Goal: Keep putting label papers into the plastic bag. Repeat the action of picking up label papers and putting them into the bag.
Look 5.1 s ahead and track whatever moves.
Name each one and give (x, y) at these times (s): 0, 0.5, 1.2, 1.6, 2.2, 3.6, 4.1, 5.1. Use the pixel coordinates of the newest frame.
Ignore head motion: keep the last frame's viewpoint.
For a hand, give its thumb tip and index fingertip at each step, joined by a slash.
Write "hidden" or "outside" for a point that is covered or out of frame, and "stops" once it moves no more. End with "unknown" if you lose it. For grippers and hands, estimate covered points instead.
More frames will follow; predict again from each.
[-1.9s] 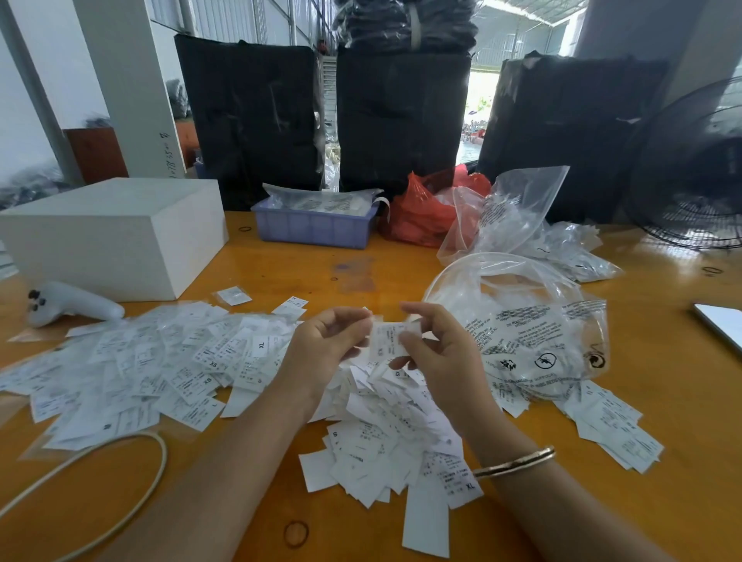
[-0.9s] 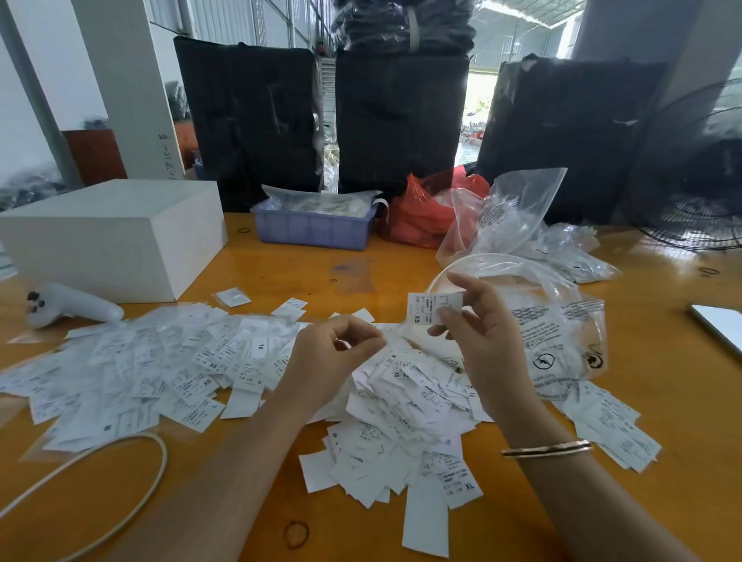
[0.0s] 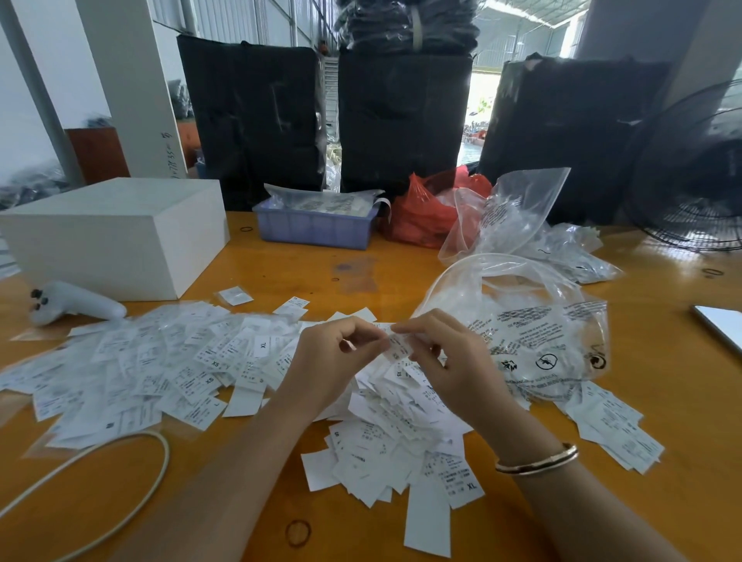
white printed label: (398, 344) (381, 349) hidden hidden hidden hidden hidden hidden
small clear plastic bag: hidden hidden hidden hidden hidden (384, 334) (360, 325) (376, 342)
left hand: (390, 340)/(390, 336) (385, 332)/(386, 328) (315, 327)/(306, 307) (346, 332)/(339, 315) (376, 347)/(384, 342) (361, 324)/(361, 324) (358, 318)/(361, 320) (378, 337)/(380, 338)
right hand: (409, 338)/(391, 326) (388, 345)/(380, 342) (502, 334)/(502, 312) (503, 333)/(496, 309) (507, 332)/(497, 308) (427, 340)/(409, 315) (398, 362)/(401, 344) (414, 322)/(404, 318)

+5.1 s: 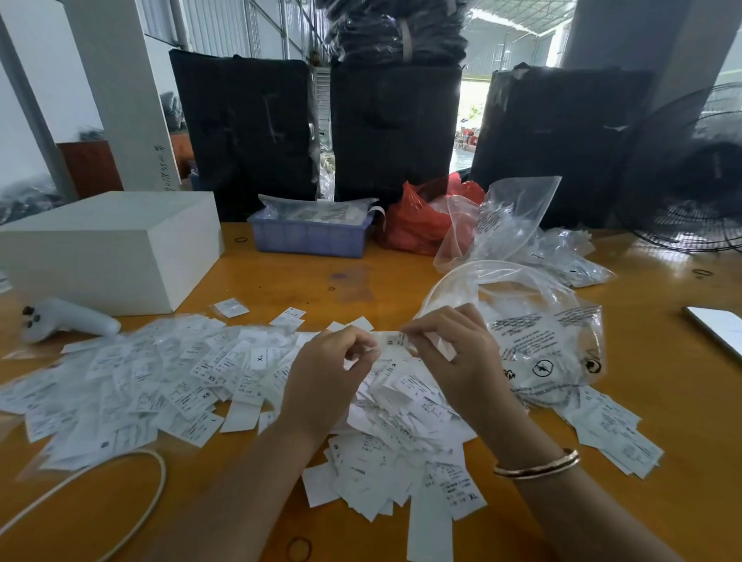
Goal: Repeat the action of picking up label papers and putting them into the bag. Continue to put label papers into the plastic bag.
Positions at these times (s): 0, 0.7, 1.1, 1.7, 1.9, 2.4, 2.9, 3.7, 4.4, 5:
white printed label: (398, 342) (401, 340) (393, 333) (367, 350) (294, 319) hidden hidden hidden hidden hidden
small clear plastic bag: (373, 352) (384, 349) (383, 350) (368, 348) (294, 321) hidden hidden hidden hidden hidden
small clear plastic bag: hidden hidden hidden hidden (414, 334) (402, 339) (362, 337) stops
left hand: (375, 347)/(377, 348) (386, 342)/(389, 351) (385, 340)/(388, 340) (364, 328)/(368, 326) (303, 315)/(304, 308) (398, 338)/(399, 333) (353, 324)/(359, 326) (347, 329)/(353, 323) (368, 346)/(369, 320) (373, 349)/(379, 319)
right hand: (411, 331)/(401, 328) (401, 334)/(394, 304) (407, 334)/(411, 299) (404, 366)/(370, 333) (435, 354)/(415, 310) (406, 348)/(413, 315) (408, 393)/(389, 361) (424, 357)/(407, 358) (412, 353)/(404, 344) (408, 338)/(402, 341)

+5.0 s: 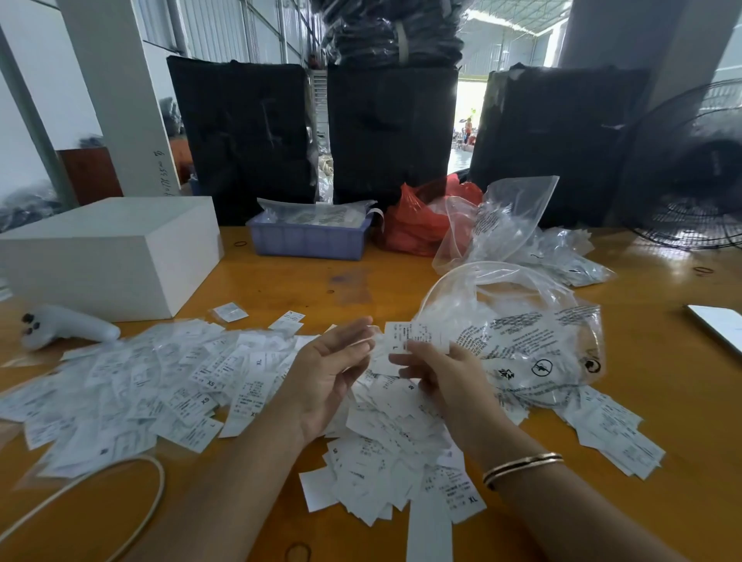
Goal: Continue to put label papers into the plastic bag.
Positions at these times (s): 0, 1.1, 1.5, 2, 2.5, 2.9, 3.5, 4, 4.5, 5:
white printed label: (408, 340) (395, 346) (407, 343) (423, 319) (425, 318) (424, 319) (433, 312) (427, 316) (404, 341) (371, 348)
small clear plastic bag: (355, 338) (351, 336) (359, 334) (365, 332) (365, 331) (366, 332) (364, 330) (367, 332) (355, 335) (366, 349)
left hand: (371, 352)/(376, 323) (368, 350)/(370, 321) (372, 336)/(375, 333) (369, 331)/(380, 330) (368, 332)/(380, 329) (369, 332)/(381, 329) (366, 330)/(378, 329) (367, 332)/(385, 334) (371, 334)/(381, 328) (383, 348)/(380, 330)
right hand: (406, 341)/(401, 344) (399, 343)/(388, 353) (407, 334)/(399, 344) (425, 314)/(415, 320) (427, 313)/(418, 322) (427, 315)/(415, 320) (432, 315)/(427, 311) (426, 317)/(423, 316) (404, 342)/(396, 336) (401, 346)/(401, 344)

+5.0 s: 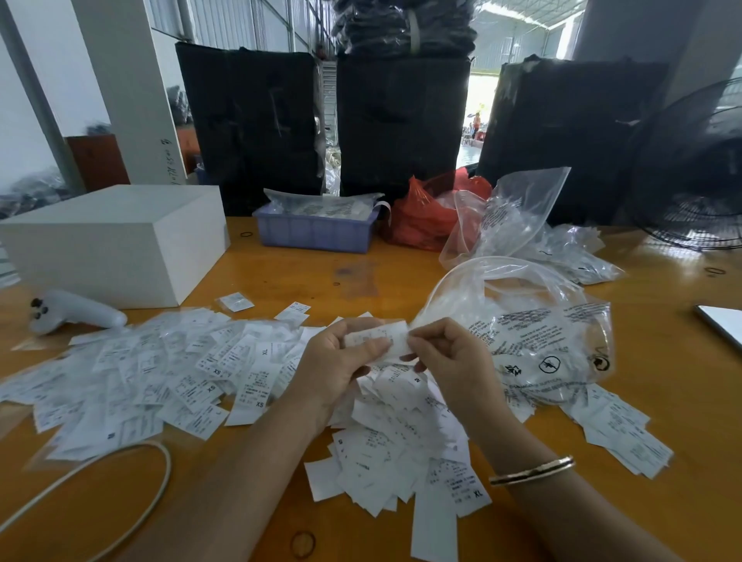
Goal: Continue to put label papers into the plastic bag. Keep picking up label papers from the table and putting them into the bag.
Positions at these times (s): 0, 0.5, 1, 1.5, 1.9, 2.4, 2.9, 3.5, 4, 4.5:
white printed label: (378, 341) (393, 350) (335, 337) hidden hidden hidden hidden hidden hidden hidden
small clear plastic bag: (373, 341) (391, 350) (335, 339) hidden hidden hidden hidden hidden hidden hidden
small clear plastic bag: hidden hidden hidden hidden (513, 300) (406, 354) (405, 355) (363, 334) (364, 340) (378, 350)
left hand: (390, 341)/(387, 323) (394, 353)/(389, 334) (342, 327)/(337, 299) (332, 334)/(328, 307) (363, 342)/(373, 333) (406, 352)/(413, 335) (403, 364)/(407, 363) (354, 321)/(354, 318) (373, 331)/(363, 337) (390, 347)/(381, 347)
right hand: (408, 339)/(408, 337) (411, 341)/(405, 328) (497, 296)/(485, 280) (505, 336)/(491, 312) (508, 306)/(500, 288) (411, 340)/(413, 324) (419, 337)/(426, 316) (402, 348)/(393, 349) (422, 323)/(415, 319) (426, 324)/(422, 317)

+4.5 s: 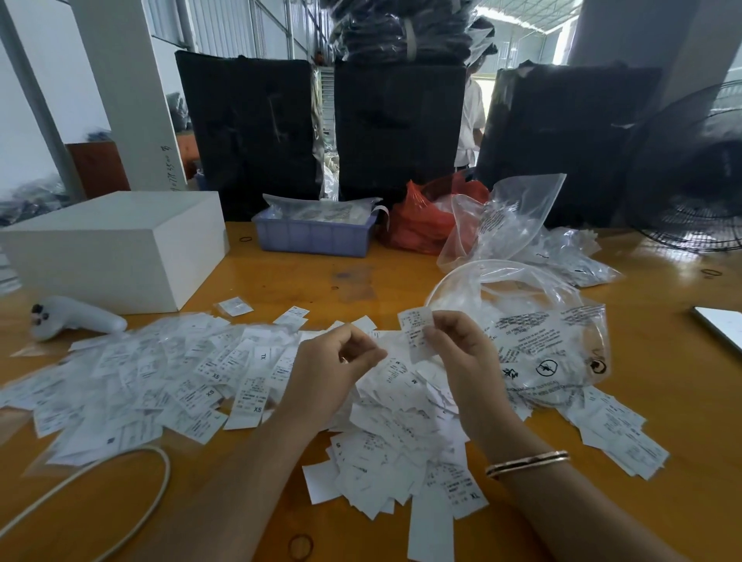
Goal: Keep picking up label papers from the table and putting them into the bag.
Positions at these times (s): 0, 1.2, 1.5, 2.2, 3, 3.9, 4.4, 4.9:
white printed label: (417, 333) (410, 333) (409, 329) (408, 343) (404, 349) (383, 361) (390, 360) (393, 357)
small clear plastic bag: (376, 353) (380, 354) (379, 353) (384, 350) (385, 352) (383, 361) (390, 360) (393, 357)
left hand: (387, 351)/(379, 351) (387, 347)/(387, 344) (382, 334)/(389, 339) (381, 334)/(388, 347) (387, 337)/(384, 354) (389, 341)/(393, 342) (397, 359)/(400, 336) (400, 360)/(396, 334)
right hand: (423, 328)/(419, 321) (411, 338)/(416, 315) (414, 335)/(417, 298) (416, 343)/(403, 334) (408, 350)/(395, 326) (389, 351)/(383, 351) (392, 347)/(382, 339) (408, 338)/(403, 342)

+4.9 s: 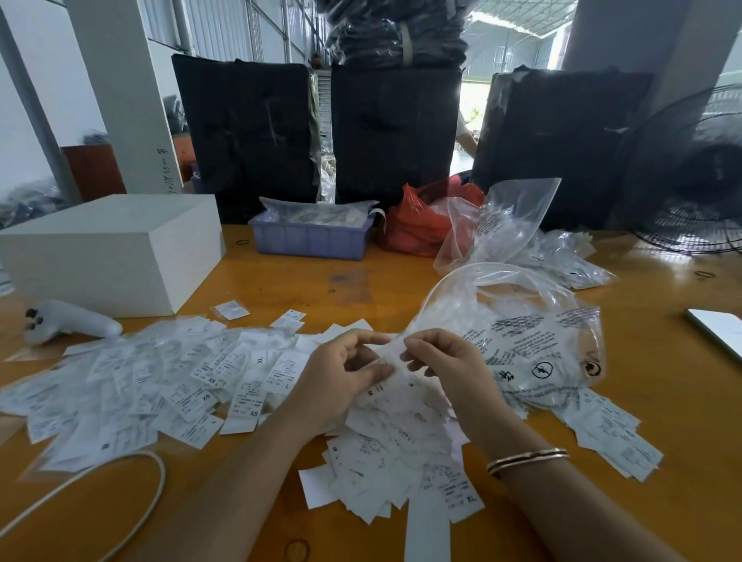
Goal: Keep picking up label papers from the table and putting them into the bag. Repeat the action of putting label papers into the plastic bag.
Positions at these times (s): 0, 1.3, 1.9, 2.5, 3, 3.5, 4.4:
small clear plastic bag: hidden hidden hidden (391, 347) (359, 330) (337, 326) (350, 343)
left hand: (396, 363)/(392, 338) (276, 345)/(264, 304) (373, 357)/(381, 337) (397, 352)/(401, 343) (347, 331)/(345, 327) (341, 337)/(334, 322) (352, 338)/(356, 329)
right hand: (405, 342)/(399, 345) (495, 339)/(488, 324) (495, 328)/(478, 316) (403, 351)/(399, 329) (405, 355)/(392, 341) (391, 378)/(371, 361) (413, 343)/(404, 333)

